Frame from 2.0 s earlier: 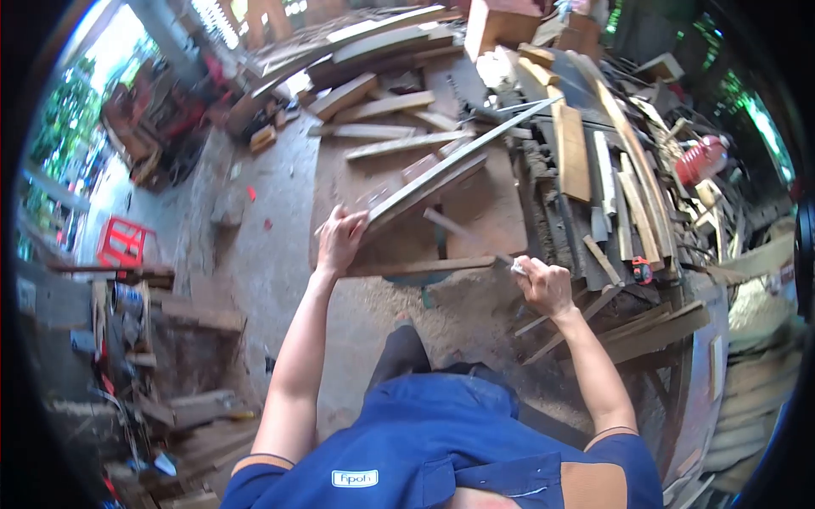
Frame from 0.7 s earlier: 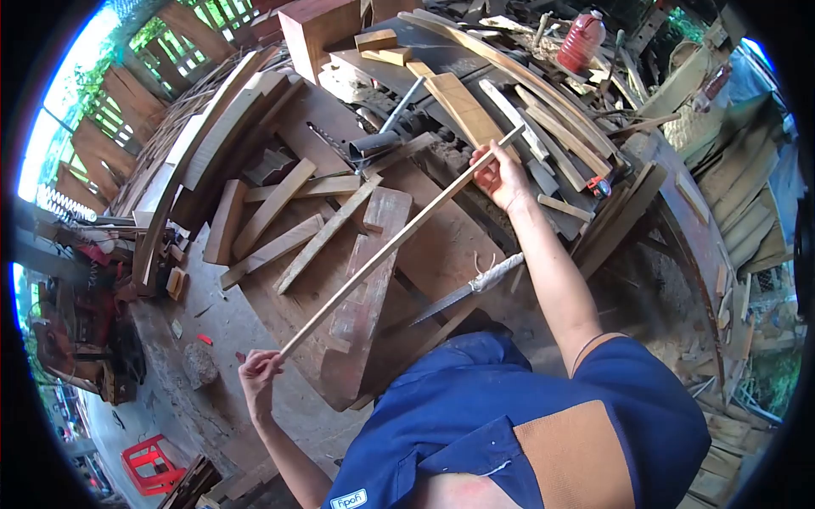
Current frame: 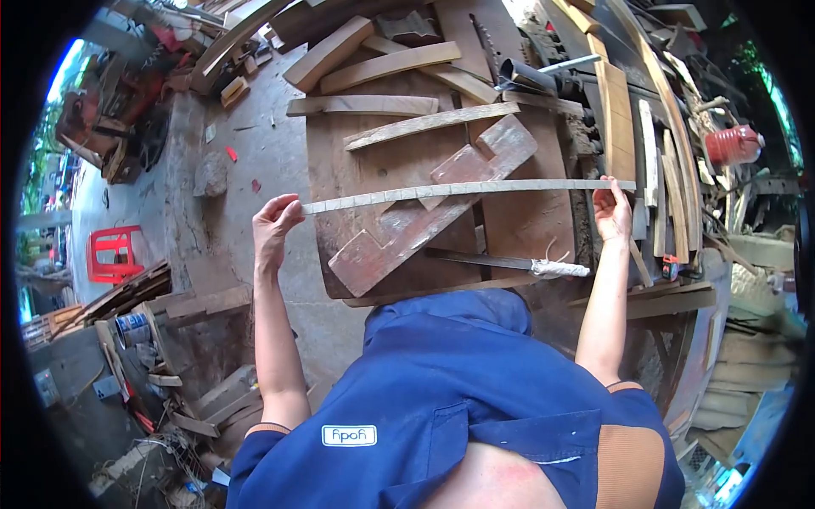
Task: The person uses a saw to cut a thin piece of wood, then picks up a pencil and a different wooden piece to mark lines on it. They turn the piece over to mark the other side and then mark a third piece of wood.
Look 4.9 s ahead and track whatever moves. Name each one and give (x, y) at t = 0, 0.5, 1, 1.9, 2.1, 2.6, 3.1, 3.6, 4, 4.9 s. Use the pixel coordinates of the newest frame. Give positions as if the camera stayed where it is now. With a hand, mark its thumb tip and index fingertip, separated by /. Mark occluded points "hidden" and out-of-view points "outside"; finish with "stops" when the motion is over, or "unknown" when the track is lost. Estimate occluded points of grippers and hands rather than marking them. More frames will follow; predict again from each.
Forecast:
long thin wooden strip: (465, 188) (449, 188) (479, 184) (659, 159) (664, 156) (647, 154) stops
curved wood piece with zigzag pencil lines: (649, 153) (649, 153) (649, 153) (649, 153) (649, 153) (656, 192) (655, 176) (428, 173) (456, 161) (469, 135)
orange-brown curved wood piece: (388, 65) (388, 65) (388, 65) (388, 65) (388, 65) (388, 65) (388, 65) (388, 65) (388, 65) (399, 216)
notched reddish wooden board: (433, 210) (433, 210) (433, 210) (433, 210) (433, 210) (467, 186) (461, 181) (421, 205) (391, 215) (391, 215)
left hand: (297, 203)/(298, 198) (282, 200)/(285, 198) (270, 194)/(278, 186) (362, 196)/(357, 186) (399, 229)/(385, 203) (423, 250)/(400, 205) (409, 241)/(389, 187) (387, 253)/(369, 201) (348, 94)/(343, 70) (351, 254)/(346, 216)
right hand: (615, 181)/(610, 178) (615, 181)/(612, 177) (613, 185)/(608, 185) (648, 241)/(643, 230) (658, 227)/(651, 222) (653, 228)/(665, 223) (646, 229)/(651, 217) (500, 211)/(495, 179) (520, 192)/(511, 160) (520, 170)/(521, 141)

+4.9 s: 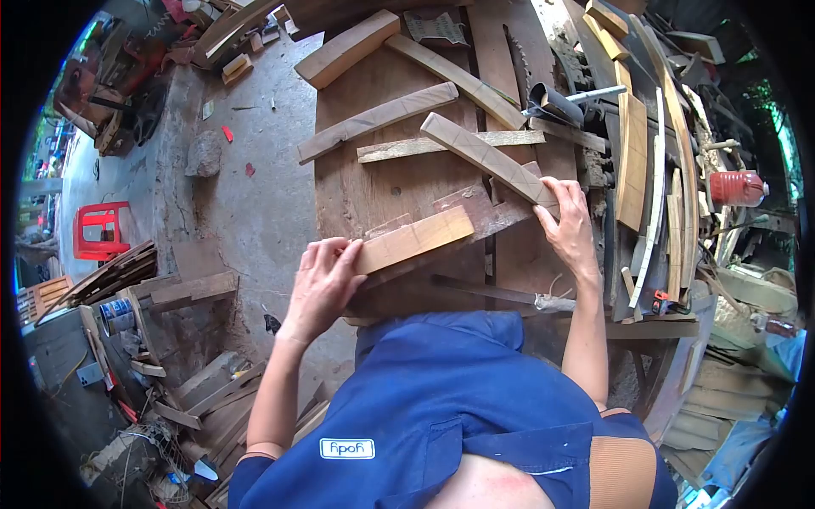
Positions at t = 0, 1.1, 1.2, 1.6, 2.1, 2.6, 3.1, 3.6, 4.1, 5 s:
hand saw with white wrapped handle: (509, 295) (509, 295) (509, 295) (509, 295) (509, 295) (509, 295) (509, 295) (509, 295) (509, 295) (660, 288)
curved wood piece with zigzag pencil lines: (490, 160) (453, 169) (479, 151) (391, 210) (410, 257) (415, 260) (394, 259) (411, 256) (401, 138) (432, 176)
orange-brown curved wood piece: (410, 241) (388, 220) (402, 233) (424, 225) (424, 225) (424, 225) (424, 225) (424, 225) (423, 163) (401, 200)
notched reddish wooden board: (484, 216) (484, 216) (484, 216) (484, 216) (484, 216) (484, 216) (484, 216) (470, 222) (445, 179) (481, 166)
yellow and black pencil: hidden hidden hidden hidden hidden hidden (522, 74) (538, 231) (547, 228) (651, 247)
left hand: (359, 280)/(357, 241) (341, 279)/(326, 243) (352, 283)/(338, 247) (356, 252)/(321, 214) (324, 248)/(314, 226) (352, 278)/(349, 252) (329, 310)/(293, 282) (369, 289)/(347, 242) (348, 201)/(342, 159) (361, 209)/(354, 154)
right hand: (541, 209)/(547, 180) (503, 222)/(508, 191) (513, 211)/(525, 184) (473, 249)/(466, 215) (468, 229)/(468, 209) (509, 89)/(506, 85) (509, 78)/(513, 77) (511, 247)/(514, 187) (514, 239)/(531, 198) (657, 225)/(663, 214)

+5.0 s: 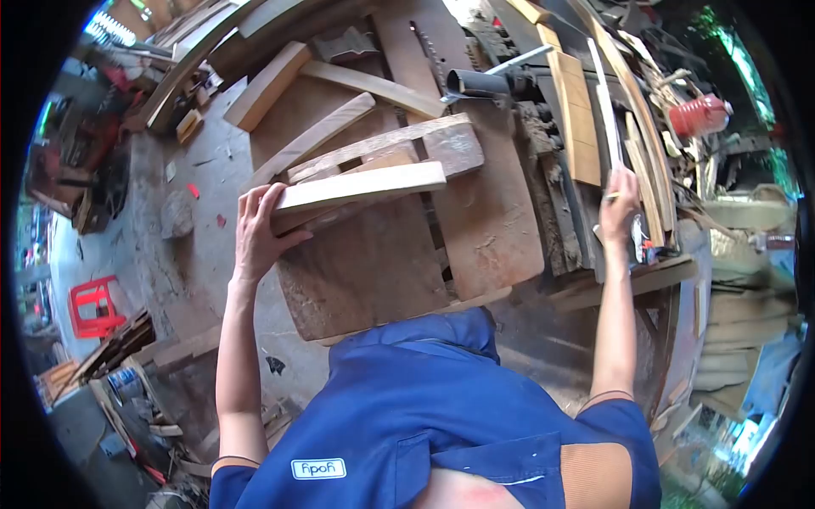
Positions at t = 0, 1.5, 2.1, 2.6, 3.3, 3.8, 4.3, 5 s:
curved wood piece with zigzag pencil lines: (359, 186) (357, 203) (344, 221) (292, 257) (283, 258) stops
yellow and black pencil: (613, 196) (511, 154) (437, 191) (392, 258) (372, 254) (371, 257) (369, 264) (365, 268)
left hand: (302, 233)/(282, 184) (312, 238)/(283, 193) (298, 248)/(280, 218) (237, 250)/(212, 236) (225, 247)/(220, 237) (243, 251)/(223, 243) (240, 251)/(224, 245) (241, 248)/(218, 241)
right hand: (612, 171)/(616, 158) (487, 132)/(488, 111) (401, 187)/(396, 154) (375, 283)/(360, 242) (357, 277)/(337, 238) (355, 280)/(337, 239) (353, 287)/(335, 247) (345, 291)/(332, 252)

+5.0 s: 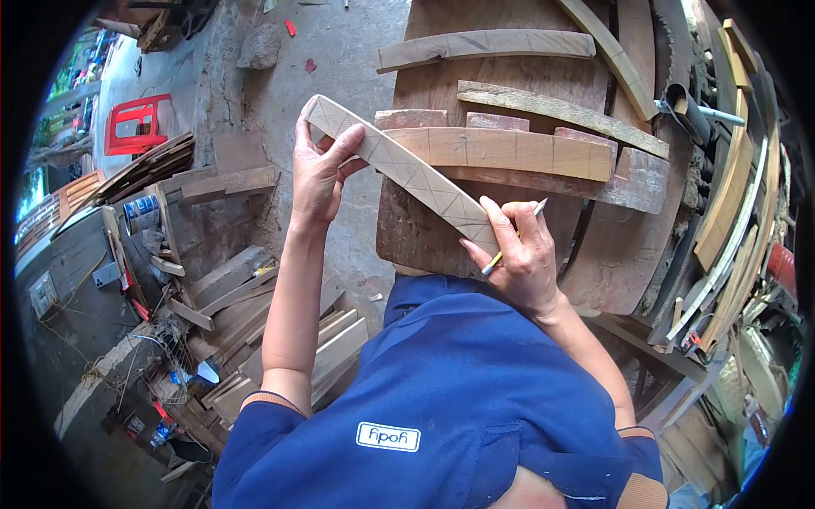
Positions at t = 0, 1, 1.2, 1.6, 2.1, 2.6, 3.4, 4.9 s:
curved wood piece with zigzag pencil lines: (407, 171) (416, 175) (416, 175) (410, 172) (408, 172) (413, 175) (416, 175) (402, 202)
orange-brown curved wood piece: (500, 150) (500, 150) (500, 150) (500, 150) (500, 150) (500, 150) (500, 150) (476, 144)
yellow and black pencil: (513, 238) (520, 185) (486, 164) (421, 149) (432, 157) (437, 152) (421, 135) (542, 154)
left hand: (358, 130)/(322, 103) (366, 135)/(314, 98) (367, 135)/(315, 98) (366, 133)/(316, 99) (365, 135)/(317, 102) (366, 136)/(317, 103) (367, 135)/(317, 102) (332, 171)/(302, 144)
right hand: (472, 246)/(486, 199) (542, 161)/(497, 173) (463, 156)/(458, 149) (403, 150)/(406, 138) (415, 157)/(419, 149) (419, 150)/(424, 145) (405, 138)/(411, 131) (519, 174)/(521, 129)

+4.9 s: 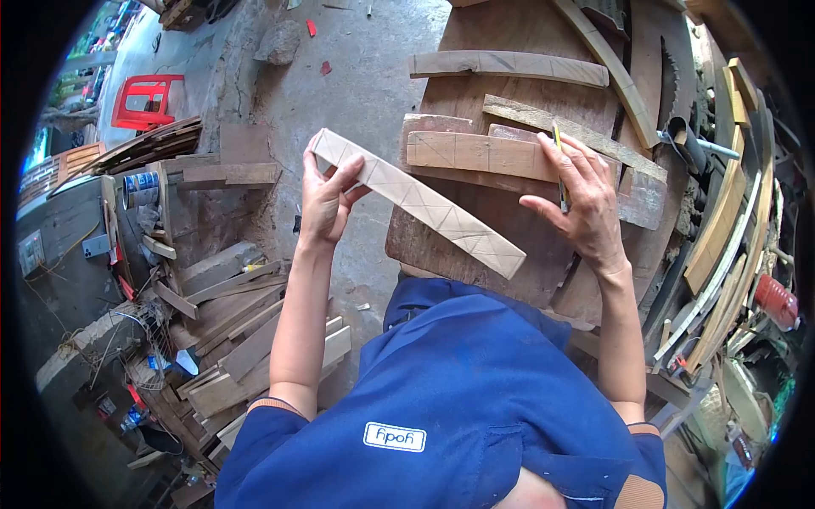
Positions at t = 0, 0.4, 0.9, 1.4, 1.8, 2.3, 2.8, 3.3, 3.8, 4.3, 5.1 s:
curved wood piece with zigzag pencil lines: (420, 201) (425, 192) (460, 157) (479, 164) (478, 160) (477, 157) (478, 159) (477, 159) (468, 157) stops
orange-brown curved wood piece: (494, 155) (510, 156) (547, 177) stops
yellow and black pencil: (560, 165) (580, 168) (594, 221) (601, 126) (598, 116) (591, 102) (589, 100) (574, 83) (550, 58) (453, 118) (462, 121)
left hand: (359, 160)/(329, 133) (343, 167)/(324, 146) (377, 159)/(358, 151) (402, 186)/(404, 172) (407, 183)/(405, 174) (412, 182)/(409, 174) stops
right hand: (537, 182)/(544, 141) (557, 200)/(568, 161) (576, 178)/(569, 170) (590, 147)/(593, 138) (587, 139)/(591, 131) (584, 126)/(587, 120) (584, 126)/(586, 121) (588, 121)/(592, 108) (556, 54)/(525, 63) (433, 131)/(441, 126) (445, 133)/(451, 128)

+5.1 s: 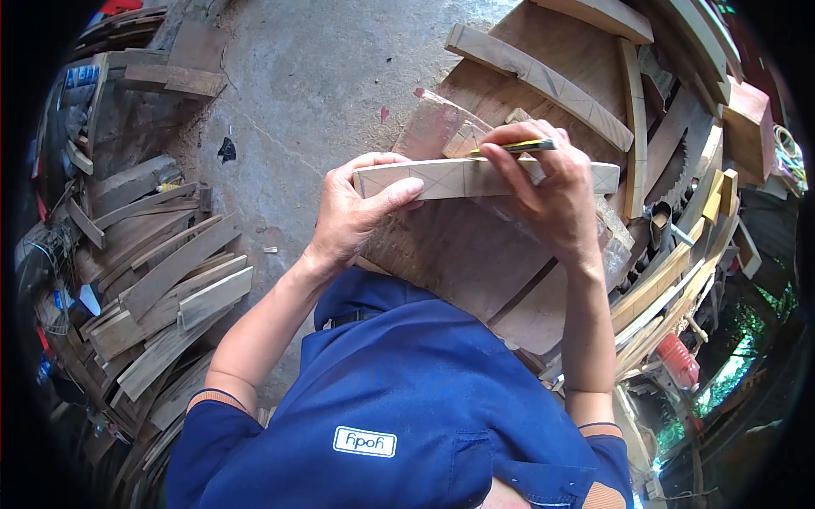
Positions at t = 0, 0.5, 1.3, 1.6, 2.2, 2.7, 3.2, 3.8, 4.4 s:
curved wood piece with zigzag pencil lines: (484, 177) (486, 177) (487, 177) (488, 180) (490, 186) (498, 207) (507, 216) (525, 241) (524, 236)
yellow and black pencil: (513, 148) (542, 149) (562, 151) (536, 146) (607, 147) (542, 293) (522, 298) (533, 280) (534, 278)
right hand: (488, 151)/(494, 146) (519, 150)/(526, 146) (540, 150)/(545, 143) (512, 148)/(518, 148) (597, 175)/(600, 153) (516, 298)/(549, 274) (494, 300)/(537, 287) (495, 309)/(537, 281) (494, 316)/(535, 279)

